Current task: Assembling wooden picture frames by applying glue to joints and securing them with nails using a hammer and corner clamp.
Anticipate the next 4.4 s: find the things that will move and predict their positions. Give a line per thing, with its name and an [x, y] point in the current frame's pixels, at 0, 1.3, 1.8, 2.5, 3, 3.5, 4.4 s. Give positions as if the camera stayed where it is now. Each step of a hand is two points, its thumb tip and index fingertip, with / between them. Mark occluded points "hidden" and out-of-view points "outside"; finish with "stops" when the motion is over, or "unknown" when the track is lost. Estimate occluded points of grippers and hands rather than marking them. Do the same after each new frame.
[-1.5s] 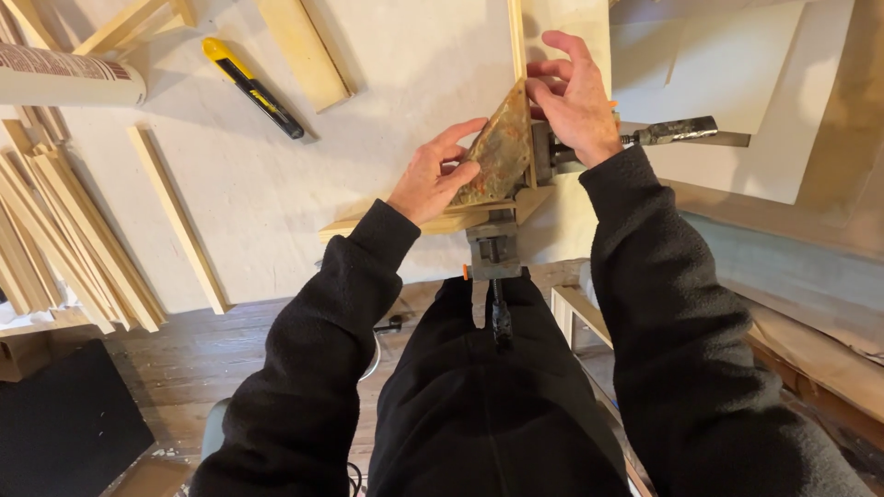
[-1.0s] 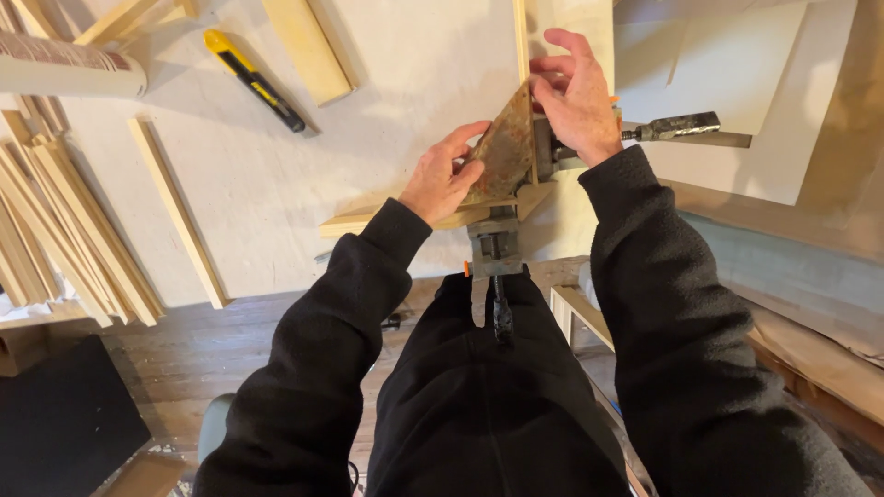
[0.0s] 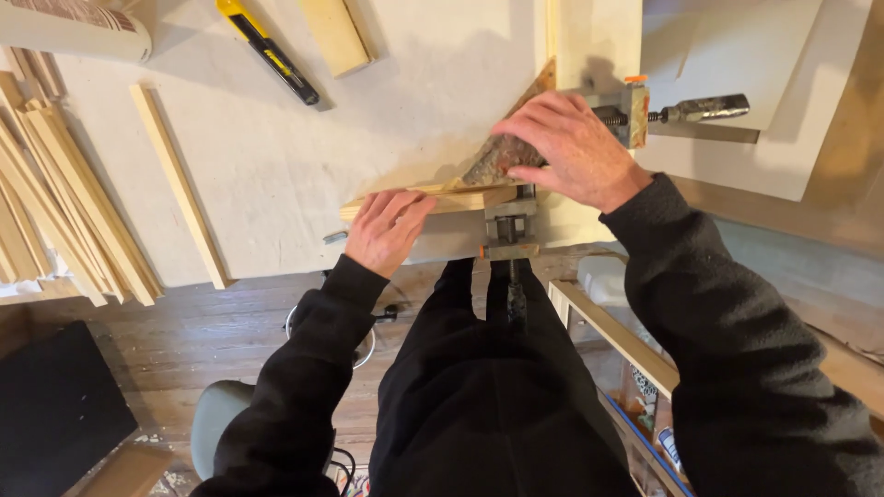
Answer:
short wooden frame molding: [435, 203] [460, 197] [460, 197] [464, 202] [468, 196] stops
black clamp screw handle: [517, 305] [498, 311] [495, 311] [502, 310] stops
left hand: [420, 216]/[429, 198] [458, 221]/[489, 201] [458, 222]/[488, 200] [459, 219]/[491, 202] [463, 218]/[486, 201] [464, 218]/[487, 197] [468, 216]/[494, 198]
right hand: [512, 178]/[501, 132] [482, 319]/[512, 297] [512, 306]/[496, 294] [515, 215]/[514, 186] [533, 225]/[547, 196] [497, 312]/[511, 288] [512, 305]/[504, 291]

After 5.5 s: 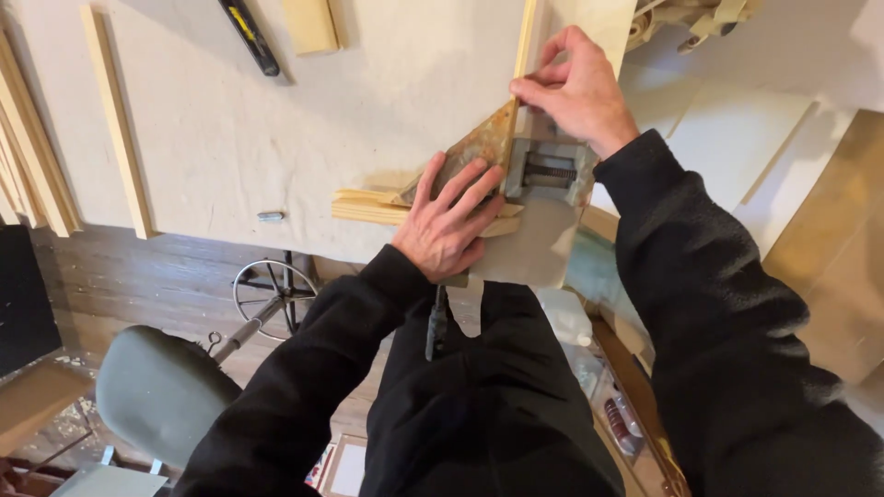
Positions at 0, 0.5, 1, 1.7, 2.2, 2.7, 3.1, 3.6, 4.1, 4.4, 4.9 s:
short wooden frame molding: [427, 213] [423, 209] [424, 210] [424, 209] [425, 208] [423, 207] [421, 211] [428, 218] [425, 233] [429, 232] [420, 230]
black clamp screw handle: [435, 333] [435, 333] [435, 333] [435, 333] [435, 333] [435, 333] [435, 333] [444, 320] [450, 343] [456, 363] [456, 363]
black clamp screw handle: hidden [642, 180] [641, 185] [640, 179] [635, 176] [623, 175] [623, 162] [640, 169] [640, 169] hidden hidden
left hand: [476, 247]/[498, 200] [476, 241]/[496, 193] [473, 240]/[494, 197] [469, 239]/[494, 194] [469, 236]/[491, 192] [468, 230]/[488, 191] [463, 230]/[487, 186] [467, 227]/[491, 187] [412, 206]/[436, 164] [364, 216]/[388, 204] [365, 220]/[386, 206]
right hand: [517, 82]/[543, 61] [647, 192]/[650, 165] [655, 178]/[651, 169] [634, 193]/[642, 162] [627, 190]/[637, 160] [604, 182]/[618, 166] [604, 176]/[633, 126] [428, 314]/[427, 324] [419, 253]/[501, 235] [428, 255]/[502, 234] [430, 261]/[478, 236]

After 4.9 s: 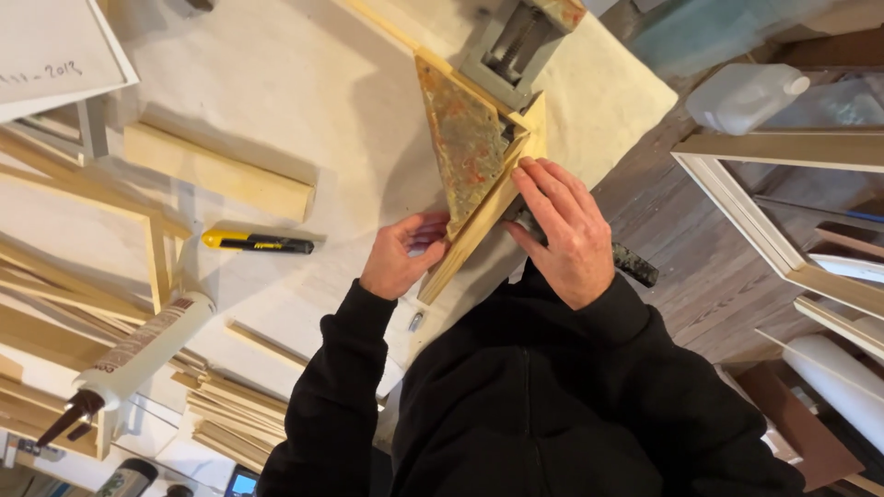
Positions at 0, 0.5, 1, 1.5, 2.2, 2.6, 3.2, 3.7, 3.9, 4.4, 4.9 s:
black clamp screw handle: [628, 264] [628, 264] [628, 264] [628, 264] [628, 264] [628, 264] [628, 264] [628, 264] [628, 264] [632, 278] [613, 277]
right hand: [514, 225]/[520, 166] [519, 233]/[529, 174] [522, 234]/[534, 175] [542, 154]/[565, 132] [536, 146]/[547, 138] [578, 136]/[562, 150] [474, 273]/[483, 240] [471, 260]/[477, 234] [471, 258]/[478, 234] [562, 305]/[587, 268] [607, 283]/[616, 251]

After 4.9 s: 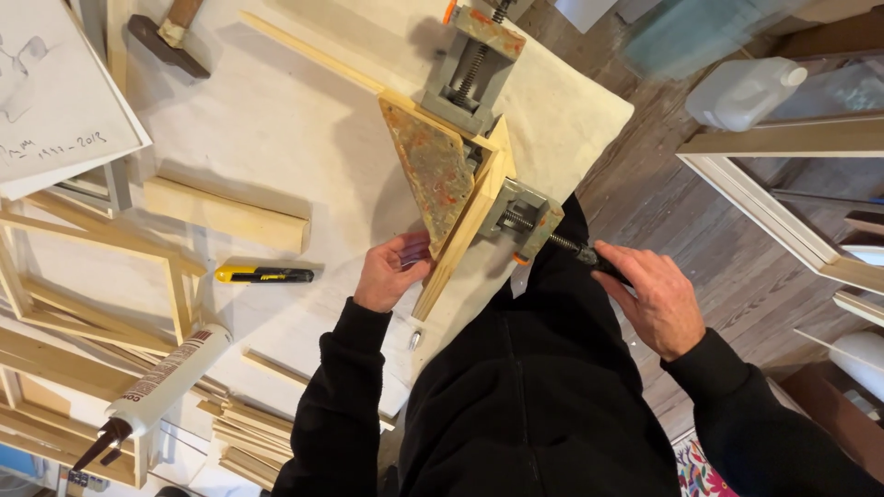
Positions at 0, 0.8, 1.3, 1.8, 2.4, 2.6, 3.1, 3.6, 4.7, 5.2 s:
short wooden frame molding: [467, 224] [467, 226] [471, 223] [476, 221] [478, 223] [484, 225] [482, 212] [469, 231] [453, 256] [453, 256]
black clamp screw handle: [612, 271] [605, 274] [599, 269] [599, 268] [589, 264] [594, 266] [576, 263] [596, 245] hidden hidden
small strip of brad nails: [414, 340] [414, 340] [414, 340] [414, 340] [414, 340] [414, 340] hidden hidden [462, 380] [505, 443]
left hand: [429, 264]/[431, 232] [427, 263]/[430, 233] [518, 210]/[480, 152] [522, 204]/[504, 164] [503, 182]/[494, 160] [513, 165]/[504, 145] [475, 198]/[460, 190] [539, 231]/[474, 178] [462, 392]/[454, 383] [501, 471]/[503, 453]
right hand: [601, 278]/[601, 246] [608, 254]/[585, 276] [607, 251]/[582, 266] [605, 252]/[585, 271] [603, 256]/[582, 269] [590, 269]/[583, 257] [567, 270]/[586, 254] [580, 263]/[600, 266] [501, 427]/[482, 420] [505, 479]/[486, 481]

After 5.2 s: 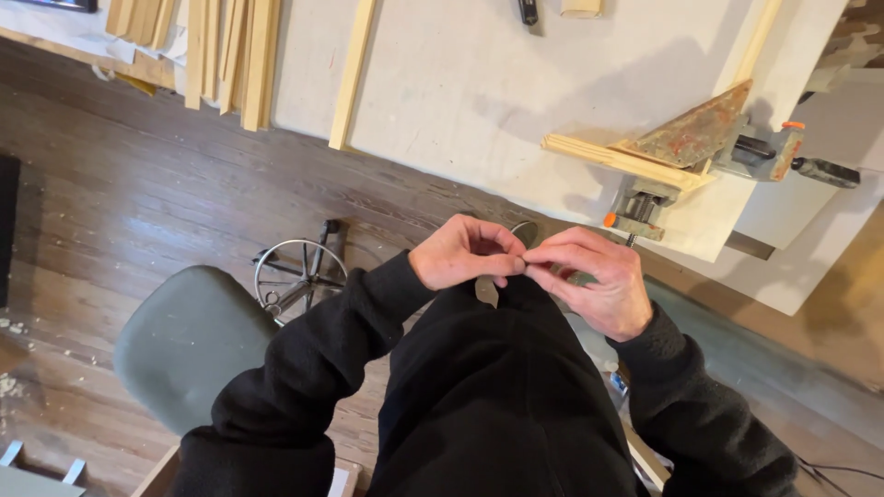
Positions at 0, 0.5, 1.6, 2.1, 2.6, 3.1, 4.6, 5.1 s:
short wooden frame molding: [624, 163] [624, 163] [624, 163] [620, 163] [616, 164] [611, 163] stops
wooden-handled hammer: hidden hidden hidden hidden hidden [822, 214] [783, 233] [828, 248]
small strip of brad nails: [521, 261] [531, 276] [468, 148] stops
single small nail: hidden [538, 279] [730, 233] hidden hidden hidden hidden hidden
left hand: [513, 266]/[522, 262] [521, 265]/[530, 270] [730, 234]/[731, 222] [734, 173]/[744, 161] [736, 170]/[740, 158] [723, 171]/[728, 165] [719, 176]/[719, 170] [708, 195]/[742, 114]
right hand: [534, 270]/[532, 253] [545, 281]/[548, 272] [730, 241]/[727, 232] unknown

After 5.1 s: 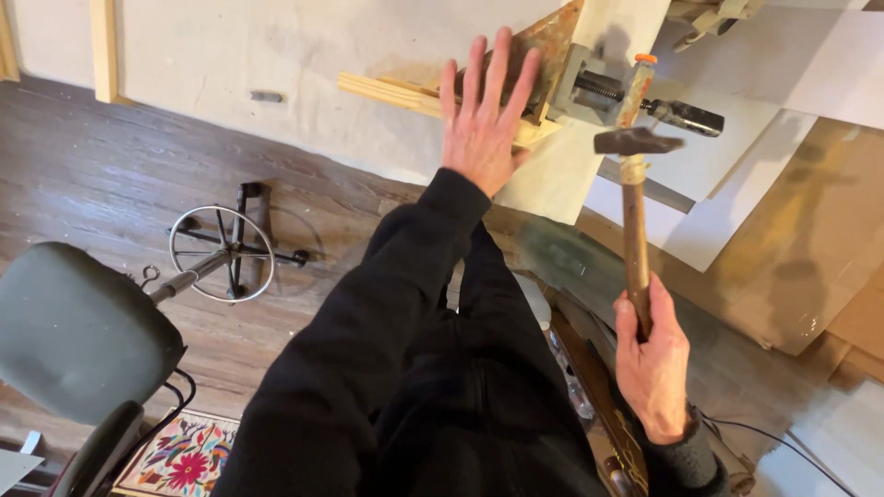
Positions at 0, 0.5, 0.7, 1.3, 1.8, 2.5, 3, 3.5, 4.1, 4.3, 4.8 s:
black clamp screw handle: hidden hidden hidden hidden hidden [444, 226] [457, 226] [457, 236] [454, 251] [457, 242] [452, 254]
black clamp screw handle: [689, 119] [689, 119] [689, 119] [689, 119] [689, 119] [689, 119] [679, 110] [699, 118] [711, 102] [695, 121] [710, 107]
wooden-handled hammer: [634, 214] [630, 195] [576, 192] [644, 192] [586, 196] outside outside hidden hidden hidden hidden
left hand: [532, 152]/[532, 52] [522, 133]/[542, 46] [518, 123]/[541, 44] [518, 116]/[540, 46] [510, 117]/[538, 43] [485, 227]/[441, 187] [474, 214]/[454, 235] [478, 240]/[459, 234] [443, 235]/[470, 260] [466, 246]/[453, 237] [439, 231]/[459, 248]
right hand: [626, 303]/[643, 273] [602, 274]/[607, 270] [585, 268]/[597, 271] [602, 269]/[608, 262] [597, 263]/[608, 262] outside [665, 134]/[680, 137] [706, 86]/[691, 123] [705, 109]/[730, 90] [721, 109]/[705, 131] [703, 120]/[728, 104]

